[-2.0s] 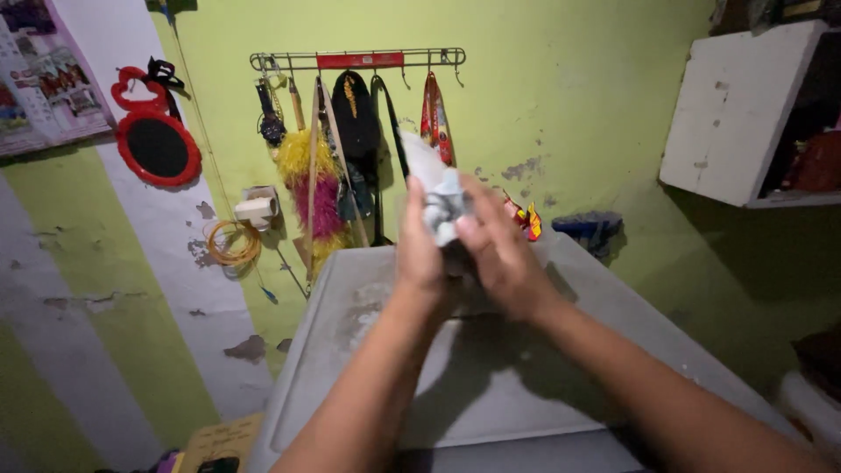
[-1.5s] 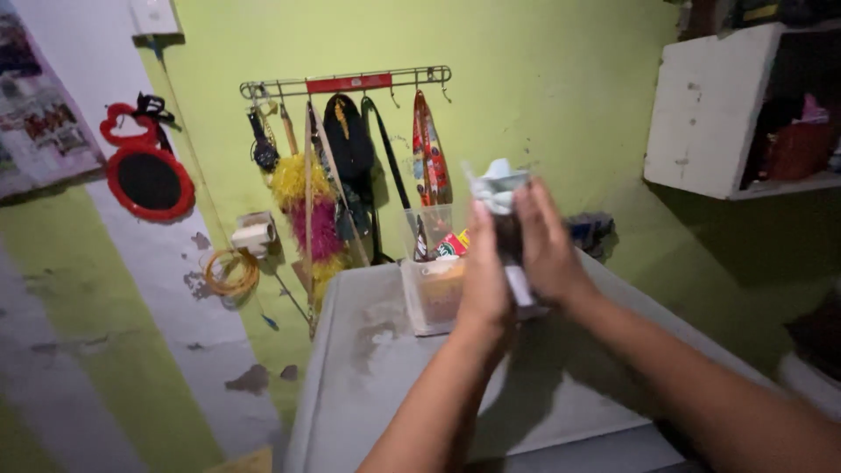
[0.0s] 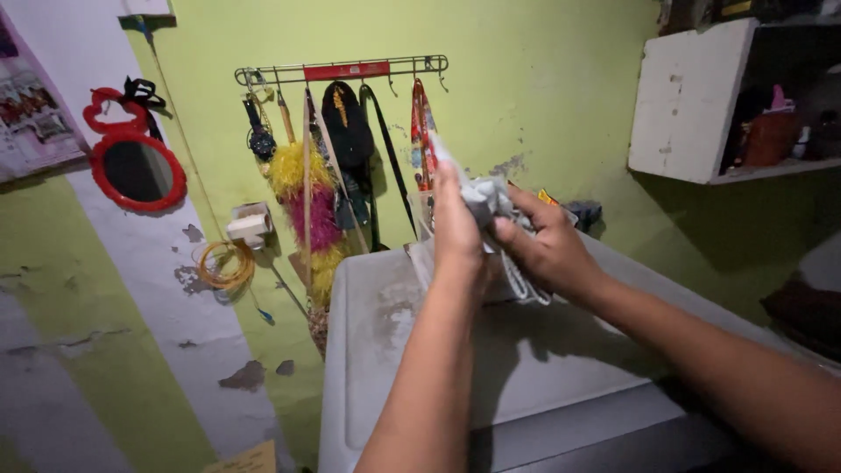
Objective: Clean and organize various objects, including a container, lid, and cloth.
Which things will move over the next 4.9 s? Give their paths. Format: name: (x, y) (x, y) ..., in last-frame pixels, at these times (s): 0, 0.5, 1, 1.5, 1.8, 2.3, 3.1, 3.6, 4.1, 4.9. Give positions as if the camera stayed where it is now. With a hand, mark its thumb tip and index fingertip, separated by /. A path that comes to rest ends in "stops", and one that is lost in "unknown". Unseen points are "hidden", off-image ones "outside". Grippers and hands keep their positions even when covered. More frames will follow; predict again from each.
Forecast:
white pouch with clear window: (460, 204) (463, 204) (509, 238) (489, 224) (466, 211) (484, 210) (458, 200) (468, 205) (503, 221) (435, 192)
light grey cloth: (502, 223) (498, 216) (521, 195) (509, 192) (499, 200) (504, 182) (487, 197) (496, 190) (517, 184) (474, 219)
left hand: (439, 169)/(455, 156) (445, 170)/(464, 157) (486, 190)/(514, 185) (467, 183)/(499, 181) (445, 181)/(486, 177) (462, 184)/(501, 186) (433, 176)/(475, 168) (442, 177)/(486, 169) (479, 186)/(513, 190) (410, 179)/(452, 177)
right hand: (497, 224)/(491, 193) (494, 208)/(492, 183) (514, 183)/(514, 164) (503, 179)/(504, 159) (489, 192)/(490, 170) (497, 174)/(502, 141) (481, 200)/(485, 162) (484, 191)/(487, 165) (505, 181)/(509, 159) (466, 226)/(466, 186)

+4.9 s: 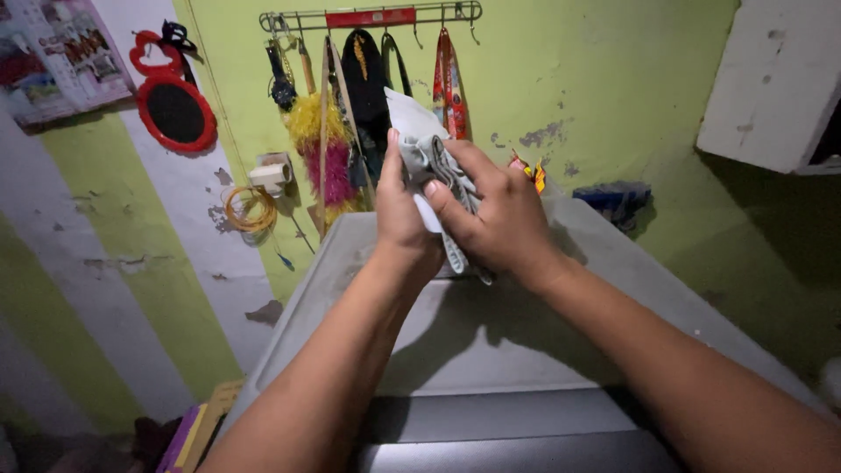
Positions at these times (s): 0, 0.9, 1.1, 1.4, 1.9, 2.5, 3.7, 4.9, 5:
white pouch with clear window: (417, 151) (437, 177) (461, 187) (414, 133) (447, 180) (463, 190) (482, 196) (410, 145) (409, 145)
light grey cloth: (444, 184) (465, 160) (492, 153) (429, 187) (473, 159) (491, 162) (500, 147) (433, 188) (433, 188)
left hand: (390, 134)/(435, 135) (410, 133)/(459, 134) (441, 143)/(485, 152) (377, 128)/(433, 136) (425, 139)/(472, 140) (445, 151)/(484, 151) (456, 149)/(497, 152) (383, 141)/(432, 143) (386, 144)/(435, 145)
right hand: (430, 191)/(442, 147) (452, 164)/(464, 123) (473, 146)/(487, 118) (421, 195)/(433, 145) (460, 156)/(476, 122) (472, 149)/(489, 130) (479, 143)/(498, 127) (416, 195)/(433, 148) (416, 198)/(433, 150)

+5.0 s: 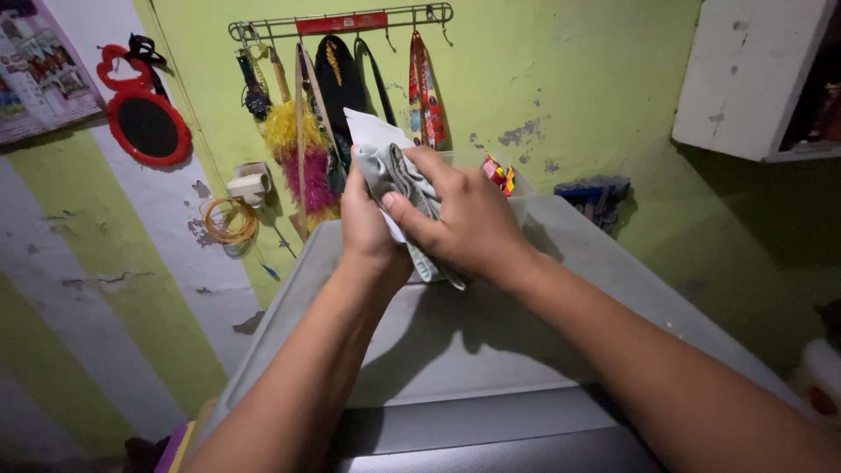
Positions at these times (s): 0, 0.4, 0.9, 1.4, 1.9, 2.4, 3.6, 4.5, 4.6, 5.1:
white pouch with clear window: (382, 151) (391, 175) (386, 168) (400, 181) (422, 185) (426, 198) (411, 189) (410, 184) (407, 177) (412, 170)
light grey cloth: (405, 193) (420, 179) (418, 194) (432, 175) (464, 163) (452, 179) (441, 183) (441, 175) (427, 190) (427, 186)
left hand: (360, 151)/(408, 150) (366, 162)/(416, 150) (357, 154)/(403, 145) (366, 149)/(416, 140) (378, 147)/(427, 141) (388, 158)/(444, 155) (374, 152)/(426, 148) (368, 148)/(421, 144) (376, 156)/(428, 154) (378, 151)/(428, 149)
right hand: (388, 205)/(404, 156) (403, 189)/(418, 137) (409, 197)/(417, 163) (420, 177)/(430, 151) (447, 160)/(461, 139) (429, 178)/(439, 154) (424, 185)/(435, 159) (425, 179)/(436, 155) (411, 192)/(420, 164) (410, 189)/(418, 168)

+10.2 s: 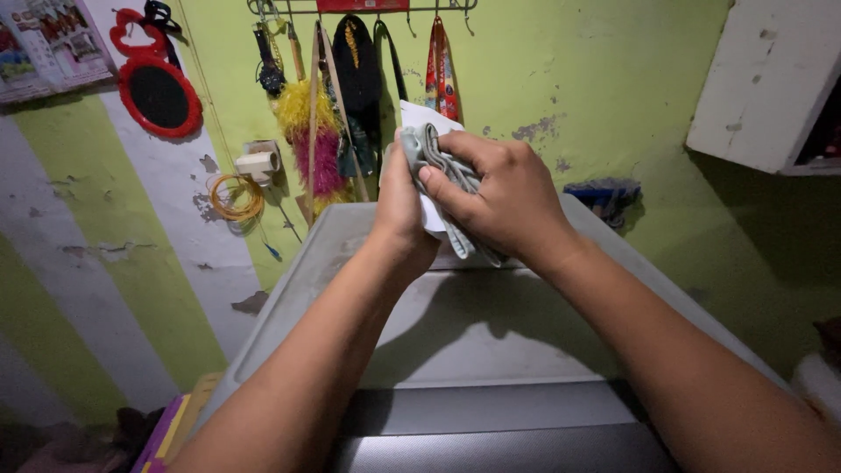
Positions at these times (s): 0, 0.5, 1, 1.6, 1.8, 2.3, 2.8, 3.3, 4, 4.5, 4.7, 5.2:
white pouch with clear window: (430, 156) (431, 157) (448, 173) (451, 172) (434, 159) (453, 181) (465, 181) (450, 168) (486, 181) (487, 172) (467, 147) (447, 138)
light grey cloth: (445, 171) (447, 171) (486, 148) (491, 144) (451, 165) (475, 149) (496, 145) (484, 145) (497, 182) (497, 174) (490, 182) (472, 184)
left hand: (400, 133)/(446, 137) (399, 134)/(447, 137) (406, 126)/(465, 128) (401, 121)/(463, 119) (390, 128)/(452, 133) (410, 126)/(471, 131) (419, 123)/(484, 132) (413, 123)/(469, 124) (448, 154)/(493, 152) (451, 141)/(496, 146) (439, 133)/(490, 140) (419, 117)/(473, 138)
right hand: (427, 178)/(437, 149) (428, 178)/(439, 149) (463, 144)/(478, 124) (472, 142)/(497, 110) (435, 172)/(454, 139) (454, 151)/(477, 130) (475, 142)/(502, 118) (460, 155)/(485, 123) (517, 193)/(500, 158) (520, 192)/(498, 155) (501, 186)/(485, 153) (475, 179)/(461, 152)

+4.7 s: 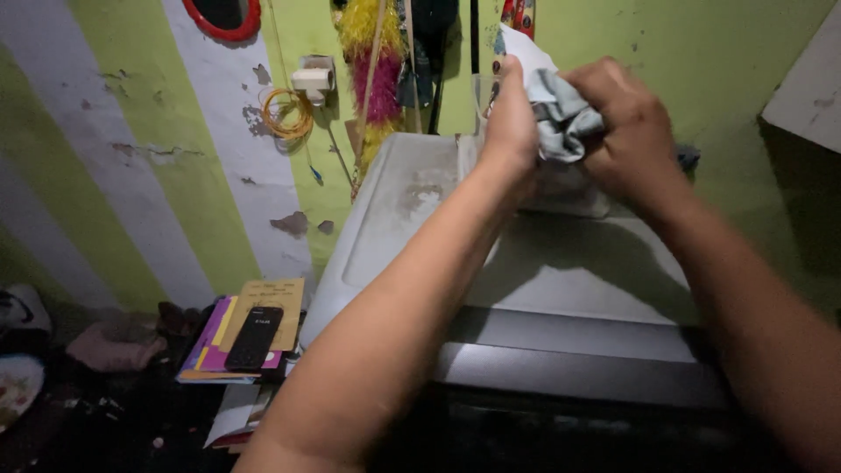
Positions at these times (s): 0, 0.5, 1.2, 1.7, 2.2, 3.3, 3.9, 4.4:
white pouch with clear window: (534, 79) (530, 58) (466, 92) (469, 23) (556, 17) outside (555, 70) (566, 109)
light grey cloth: (565, 116) (551, 114) (498, 177) (548, 198) (562, 200) (667, 126) (728, 96) (705, 96)
left hand: (507, 58)/(561, 73) (502, 29)/(561, 60) (428, 65)/(477, 63) (403, 9)/(463, 11) (557, 72)/(551, 86) (514, 56)/(512, 63) (530, 76)/(532, 66) (509, 108)/(512, 95)
right hand: (576, 122)/(567, 82) (555, 109)/(546, 75) (515, 171)/(487, 136) (556, 141)/(545, 152) (576, 117)/(551, 143) (721, 64)/(686, 64) (805, 52)/(751, 61) (774, 56)/(730, 56)

